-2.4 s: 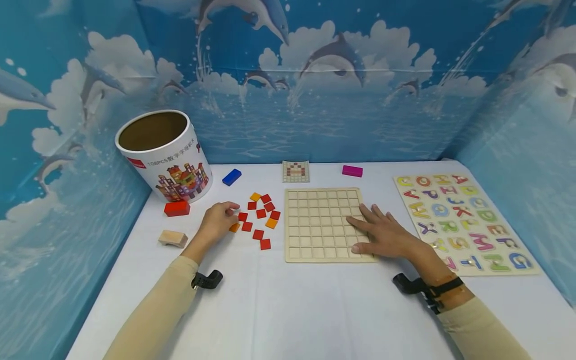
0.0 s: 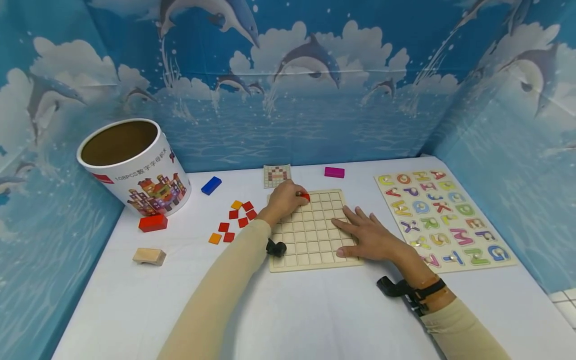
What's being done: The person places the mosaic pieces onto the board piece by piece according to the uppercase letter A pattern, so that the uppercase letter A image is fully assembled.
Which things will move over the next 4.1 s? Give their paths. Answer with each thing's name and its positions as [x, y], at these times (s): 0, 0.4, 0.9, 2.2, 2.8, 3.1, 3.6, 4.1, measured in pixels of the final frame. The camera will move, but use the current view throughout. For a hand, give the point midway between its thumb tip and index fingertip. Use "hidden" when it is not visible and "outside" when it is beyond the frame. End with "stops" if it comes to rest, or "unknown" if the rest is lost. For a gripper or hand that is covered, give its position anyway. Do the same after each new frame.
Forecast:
red square mosaic tile: [233, 214] [233, 214] [233, 214] [233, 204] [292, 205] stops
left hand: [316, 198] [262, 183] [236, 213] [244, 206] [300, 203] [304, 206] [305, 206] [252, 196]

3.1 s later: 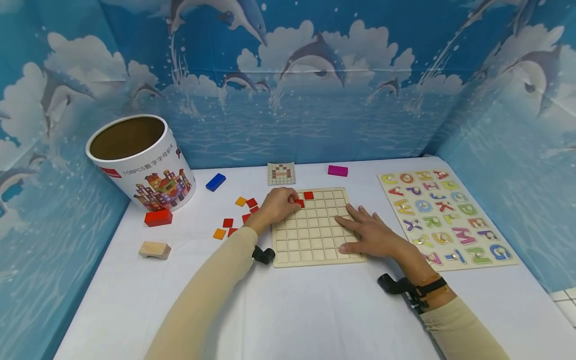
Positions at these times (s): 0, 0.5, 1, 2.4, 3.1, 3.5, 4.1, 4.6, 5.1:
red square mosaic tile: [228, 223] [228, 223] [228, 223] [227, 223] [245, 208] [284, 209] [290, 213] stops
left hand: [308, 204] [309, 204] [256, 193] [235, 221] [257, 209] [294, 208] [299, 214] [286, 202] [244, 206]

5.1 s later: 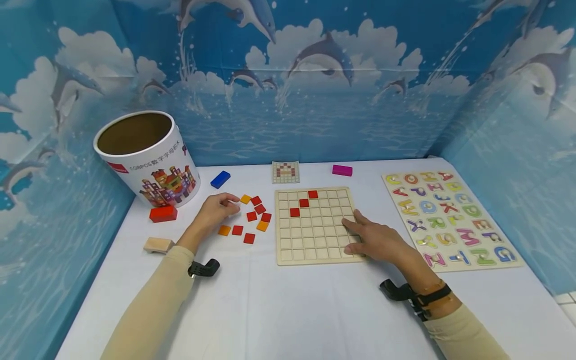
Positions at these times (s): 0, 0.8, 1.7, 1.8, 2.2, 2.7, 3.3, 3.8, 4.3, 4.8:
red square mosaic tile: [251, 216] [250, 215] [291, 219] [292, 220] stops
left hand: [249, 204] [260, 217] [300, 219] [303, 220] [305, 221] [299, 216] [264, 196] [264, 201] [264, 202] [270, 198]

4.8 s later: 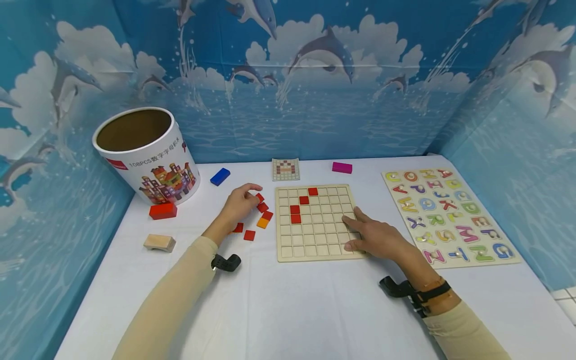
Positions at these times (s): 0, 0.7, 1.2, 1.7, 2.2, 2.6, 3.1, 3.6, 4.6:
red square mosaic tile: [259, 197] [294, 228] stops
red square mosaic tile: [263, 207] [263, 207] [263, 207] [263, 207] [263, 207] [260, 206] [265, 199] [316, 196] [325, 199]
left hand: [270, 195] [304, 229] [303, 227] [268, 201] [272, 208] [269, 207] [279, 198] [325, 197] [324, 188]

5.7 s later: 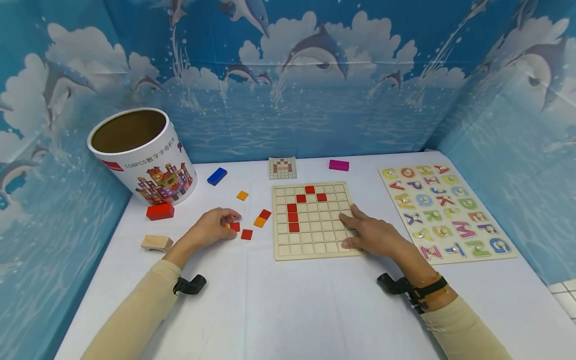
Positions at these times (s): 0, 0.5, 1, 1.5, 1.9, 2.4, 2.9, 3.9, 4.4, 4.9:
red square mosaic tile: [235, 227] [233, 227] [236, 218] [292, 203] [325, 202] [333, 204] stops
red square mosaic tile: [247, 234] [247, 234] [247, 234] [247, 234] [247, 234] [247, 234] [247, 234] [247, 234] [246, 234] [256, 222]
left hand: [247, 226] [246, 228] [252, 217] [303, 203] [334, 203] [342, 205] [315, 189] [257, 234] [255, 234] [267, 222]

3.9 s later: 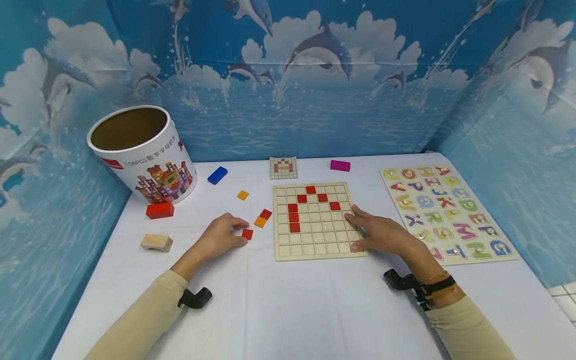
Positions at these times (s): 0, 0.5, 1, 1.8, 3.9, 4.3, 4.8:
red square mosaic tile: [248, 234] [246, 234] [257, 222] [332, 214] [337, 215] stops
red square mosaic tile: [265, 214] [265, 214] [265, 214] [265, 214] [265, 211] [264, 205] [293, 206]
left hand: [258, 234] [256, 234] [268, 223] [341, 215] [277, 211] [278, 206] [305, 208]

